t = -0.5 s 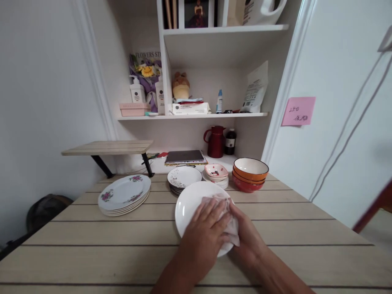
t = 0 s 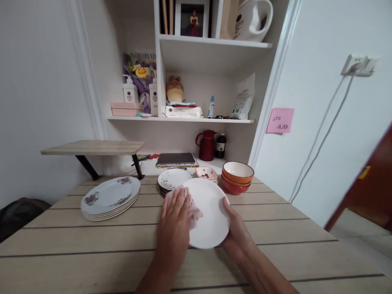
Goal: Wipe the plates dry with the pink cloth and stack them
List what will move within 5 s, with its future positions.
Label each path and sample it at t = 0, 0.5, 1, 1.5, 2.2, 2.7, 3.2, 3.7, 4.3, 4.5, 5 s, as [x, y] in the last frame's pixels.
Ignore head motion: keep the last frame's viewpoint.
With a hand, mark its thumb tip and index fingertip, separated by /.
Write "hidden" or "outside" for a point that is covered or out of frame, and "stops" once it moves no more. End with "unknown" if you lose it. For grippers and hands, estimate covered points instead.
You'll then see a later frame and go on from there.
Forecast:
plain white plate: [203, 213] [188, 227] [210, 202] [192, 222] [192, 223] [211, 200] [190, 219] [211, 199] [188, 229] [195, 220] [196, 217]
pink cloth: [185, 207] [202, 215] [198, 213] [190, 207] [201, 212] [201, 213] [195, 207] [198, 211] [172, 201] [174, 202] [211, 218]
left hand: [188, 213]/[193, 197] [204, 225]/[210, 205] [201, 222]/[210, 205] [195, 219]/[202, 199] [201, 221]/[208, 202] [202, 223]/[210, 205] [198, 217]/[203, 198] [200, 223]/[208, 205] [180, 206]/[178, 187] [180, 206]/[176, 187] [218, 242]/[226, 217]
right hand: [221, 197]/[204, 200] [209, 203]/[192, 206] [233, 192]/[215, 190] [212, 201]/[195, 204] [212, 201]/[197, 202] [236, 190]/[218, 187] [212, 200]/[196, 201] [235, 190]/[217, 187] [209, 203]/[191, 208] [216, 199]/[198, 203] [218, 198]/[201, 203]

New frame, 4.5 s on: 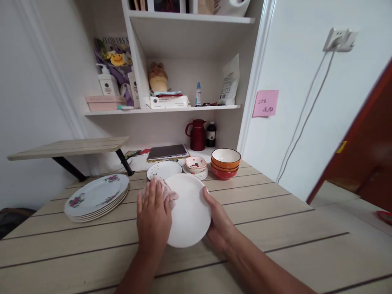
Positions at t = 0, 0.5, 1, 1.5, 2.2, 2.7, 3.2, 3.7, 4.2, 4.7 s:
plain white plate: [183, 210] [184, 207] [191, 201] [183, 211] [191, 203] [176, 220] [183, 207] [192, 200] [178, 232] [194, 202]
pink cloth: [160, 195] [198, 205] [166, 194] [182, 197] [166, 194] [187, 204] [199, 210] [192, 210] [165, 195] [171, 190]
left hand: [167, 198]/[162, 180] [205, 227]/[212, 203] [175, 203]/[178, 184] [188, 213]/[191, 190] [175, 204]/[179, 185] [195, 216]/[193, 192] [204, 227]/[212, 206] [199, 222]/[209, 206] [171, 200]/[164, 181] [170, 200]/[164, 183]
right hand: [202, 187]/[186, 193] [204, 186]/[189, 193] [209, 182]/[192, 186] [201, 187]/[184, 192] [208, 183]/[193, 187] [195, 192]/[180, 197] [204, 187]/[191, 194] [212, 181]/[195, 187] [192, 196]/[178, 206] [210, 182]/[195, 186]

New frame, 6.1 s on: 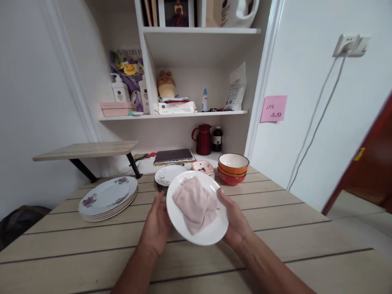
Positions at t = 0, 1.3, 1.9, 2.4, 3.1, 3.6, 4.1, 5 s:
plain white plate: [197, 207] [204, 224] [204, 226] [206, 225] [203, 222] [202, 220] [203, 222] [206, 223]
pink cloth: [196, 203] [201, 202] [197, 214] [202, 196] [204, 197] [191, 212] [208, 230] [186, 211]
right hand: [216, 189]/[199, 192] [205, 226]/[192, 206] [203, 226]/[196, 203] [206, 203]/[199, 190] [213, 206]/[206, 199] [201, 224]/[190, 212] [221, 237]/[205, 238] [195, 216]/[180, 210]

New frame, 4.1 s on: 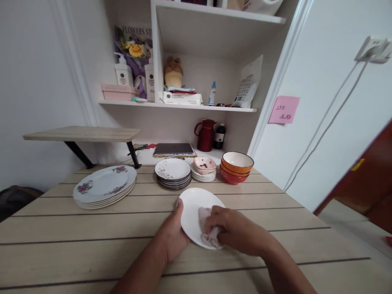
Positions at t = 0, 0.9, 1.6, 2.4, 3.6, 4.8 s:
plain white plate: [203, 217] [205, 218] [203, 216] [204, 216] [199, 210] [193, 207]
pink cloth: [209, 226] [186, 205] [183, 216] [186, 206] [208, 197] [194, 209]
left hand: [184, 199]/[201, 203] [179, 198]/[197, 199] [177, 198]/[197, 199] [179, 197]/[197, 197] [189, 200]/[194, 197] [183, 199]/[188, 197]
right hand: [221, 234]/[205, 234] [195, 211]/[180, 203] [195, 226]/[179, 216] [193, 219]/[179, 201] [213, 206]/[204, 198] [216, 190]/[207, 185]

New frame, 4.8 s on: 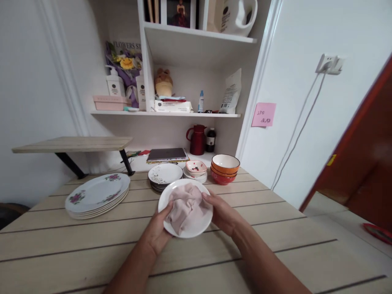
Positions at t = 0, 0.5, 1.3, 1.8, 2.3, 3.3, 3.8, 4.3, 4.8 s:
plain white plate: [186, 208] [186, 204] [181, 208] [182, 207] [182, 211] [173, 222] [190, 196] [187, 201] [170, 232]
pink cloth: [186, 207] [186, 207] [186, 207] [186, 207] [196, 207] [185, 205] [197, 218] [186, 215] [167, 214]
left hand: [176, 201]/[181, 200] [175, 199]/[180, 196] [171, 199]/[175, 199] [157, 195]/[146, 185] [191, 222]/[197, 200] [186, 215]/[192, 195] [192, 231]/[207, 216] [193, 229]/[187, 202] [177, 216]/[177, 194]
right hand: [205, 190]/[198, 187] [199, 202]/[191, 202] [195, 199]/[184, 206] [198, 194]/[182, 196] [201, 191]/[182, 199] [193, 195]/[172, 201] [214, 183]/[189, 190] [209, 185]/[189, 189] [189, 201]/[170, 207]

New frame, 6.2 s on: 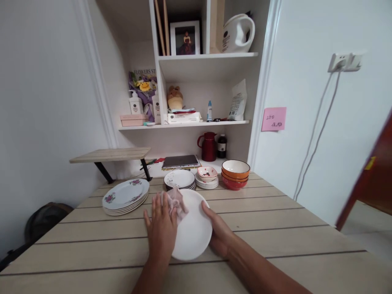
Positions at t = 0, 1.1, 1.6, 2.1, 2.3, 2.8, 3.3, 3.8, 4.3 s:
plain white plate: [186, 225] [188, 221] [193, 212] [188, 215] [187, 216] [182, 234] [196, 206] [183, 224] [194, 210]
pink cloth: [174, 204] [174, 205] [185, 211] [196, 217] [195, 218] [183, 223] [186, 219] [192, 230] [185, 220]
left hand: [173, 209]/[167, 193] [179, 211]/[180, 194] [196, 224]/[203, 207] [199, 228]/[210, 214] [200, 230]/[209, 218] [189, 229]/[194, 208] [195, 230]/[194, 206] [201, 238]/[206, 216] [195, 231]/[193, 208]
right hand: [201, 202]/[185, 209] [203, 200]/[186, 206] [209, 196]/[195, 201] [206, 197]/[190, 206] [206, 198]/[189, 207] [199, 205]/[182, 214] [214, 194]/[199, 197] [200, 203]/[183, 214] [210, 197]/[196, 200]

